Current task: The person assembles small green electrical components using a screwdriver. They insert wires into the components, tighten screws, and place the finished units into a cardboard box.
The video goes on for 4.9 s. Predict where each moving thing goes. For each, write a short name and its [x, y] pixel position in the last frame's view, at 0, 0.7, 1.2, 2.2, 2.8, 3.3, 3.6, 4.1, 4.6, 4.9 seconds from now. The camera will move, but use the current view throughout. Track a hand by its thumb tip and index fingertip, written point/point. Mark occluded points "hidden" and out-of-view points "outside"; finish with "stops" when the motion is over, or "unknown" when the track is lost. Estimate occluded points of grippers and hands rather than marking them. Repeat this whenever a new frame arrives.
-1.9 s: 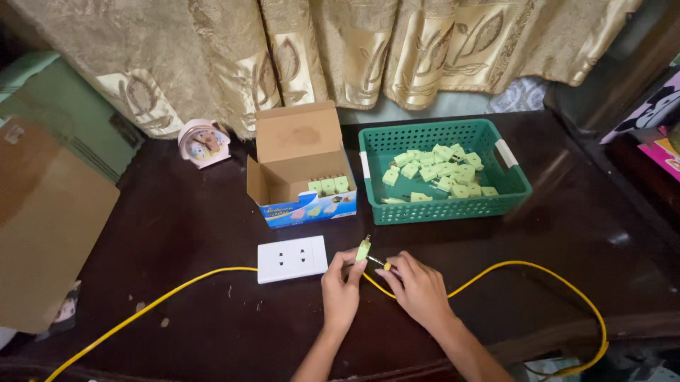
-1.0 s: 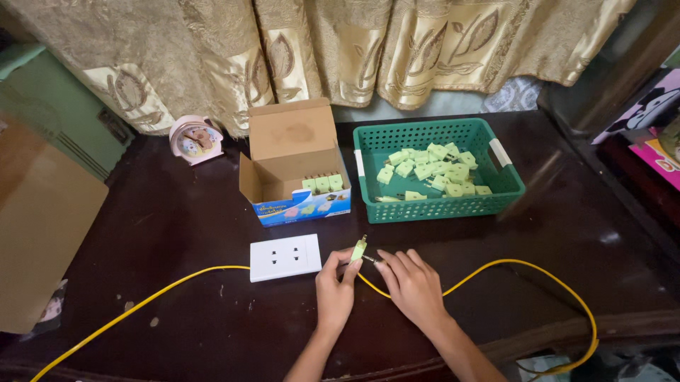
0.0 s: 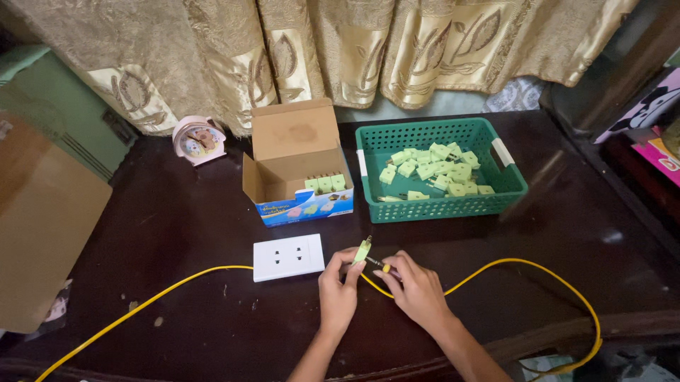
green electrical plug: [363, 251] [363, 253] [366, 252] [346, 258] [310, 245] [296, 243] stops
red and yellow screwdriver: [388, 268] [382, 270] [395, 276] [405, 234] stops
yellow cable: [518, 260] [520, 262] [519, 259] [518, 253] [488, 258] [474, 266] [473, 260] stops
left hand: [360, 263]/[362, 258] [360, 265]/[363, 260] [364, 264]/[364, 259] [353, 267]/[330, 236] [312, 274]/[257, 236] stops
right hand: [379, 274]/[387, 267] [382, 271]/[382, 280] [390, 267]/[384, 282] [361, 280]/[347, 277] [306, 248]/[309, 244] [291, 254]/[295, 240] stops

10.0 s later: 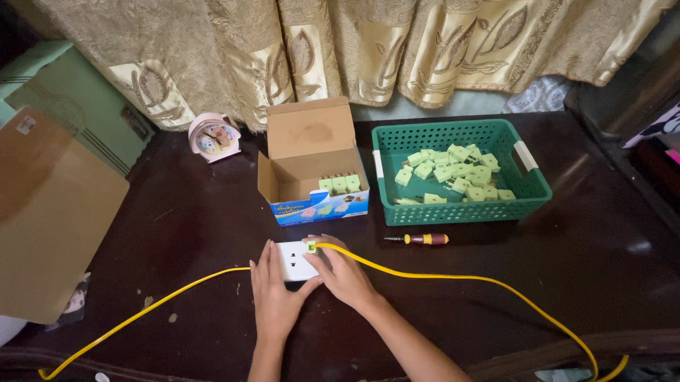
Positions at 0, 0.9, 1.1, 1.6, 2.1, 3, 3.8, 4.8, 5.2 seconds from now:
yellow cable: [492, 280] [494, 278] [498, 272] [497, 274] [494, 279] [494, 281] [495, 279] [497, 282] [503, 272]

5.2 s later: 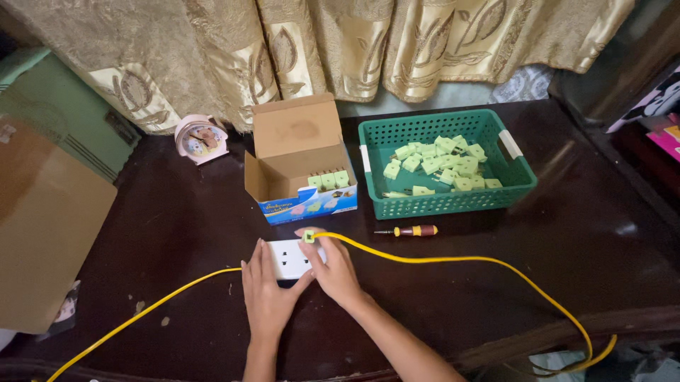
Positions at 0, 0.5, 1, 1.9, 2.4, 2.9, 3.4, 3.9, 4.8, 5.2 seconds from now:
green electrical plug: [309, 237] [353, 247] [394, 239] [399, 248] stops
red and yellow screwdriver: [411, 230] [411, 230] [427, 253] [410, 225] [410, 225] [405, 228] [403, 227] [409, 231] [402, 226] [408, 228]
yellow cable: [490, 259] [527, 232] [560, 226] stops
left hand: [312, 274]/[263, 243] [356, 260]/[350, 238] [399, 249]/[391, 231] [400, 261]/[396, 241] stops
right hand: [304, 244]/[298, 235] [361, 256]/[353, 242] [435, 264]/[439, 256] [413, 215]/[416, 207] [413, 216]/[412, 207] [400, 222]/[408, 213] [414, 212]/[399, 206] [408, 218]/[419, 211] [411, 206]/[397, 206] [403, 209]/[409, 205]

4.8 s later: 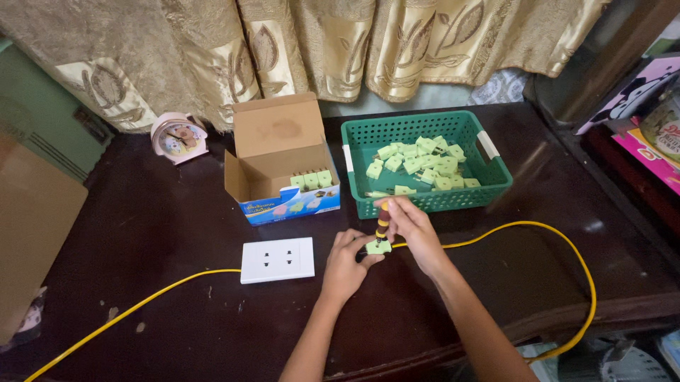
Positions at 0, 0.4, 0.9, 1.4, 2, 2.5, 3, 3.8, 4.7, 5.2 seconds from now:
green electrical plug: [378, 247] [378, 246] [377, 246] [378, 246] [377, 246] [377, 245] [376, 245] [377, 244] [379, 258] [383, 275]
red and yellow screwdriver: [382, 223] [388, 225] [384, 221] [385, 224] [383, 224] [384, 222] [385, 225] [392, 218] [401, 225] [407, 232]
left hand: [381, 258]/[377, 239] [381, 257]/[376, 239] [382, 257]/[376, 239] [381, 258]/[375, 239] [379, 258]/[375, 239] [381, 258]/[370, 227] [381, 258]/[372, 230] [382, 256]/[369, 223] [381, 274]/[373, 254] [393, 291]/[377, 258]
right hand: [391, 203]/[378, 203] [383, 207]/[390, 202] [401, 199]/[381, 195] [382, 209]/[385, 206] [380, 214]/[382, 205] [384, 212]/[385, 203] [387, 213]/[386, 195] [393, 206]/[393, 191] [408, 212]/[410, 211] [413, 214]/[414, 219]

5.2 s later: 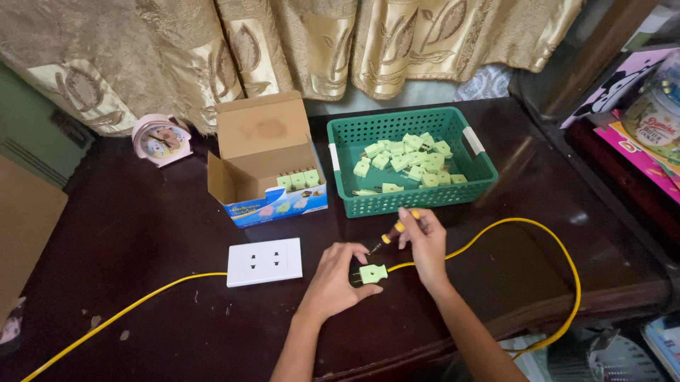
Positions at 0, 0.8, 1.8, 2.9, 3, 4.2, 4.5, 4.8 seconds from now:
small metal plug prong: hidden hidden hidden [355, 286] [355, 286] [361, 263] [361, 262] [342, 251]
left hand: [383, 290]/[366, 257] [386, 279]/[370, 247] [378, 285]/[368, 266] [378, 307]/[368, 257] [376, 303]/[367, 257] [353, 266]/[359, 266] [356, 267]/[360, 271] [337, 259]/[339, 256]
right hand: [402, 212]/[403, 216] [409, 212]/[407, 216] [387, 260]/[392, 258] [382, 276]/[393, 282] [382, 275]/[393, 283] [394, 253]/[398, 266] [389, 257]/[394, 269] [394, 254]/[396, 266]

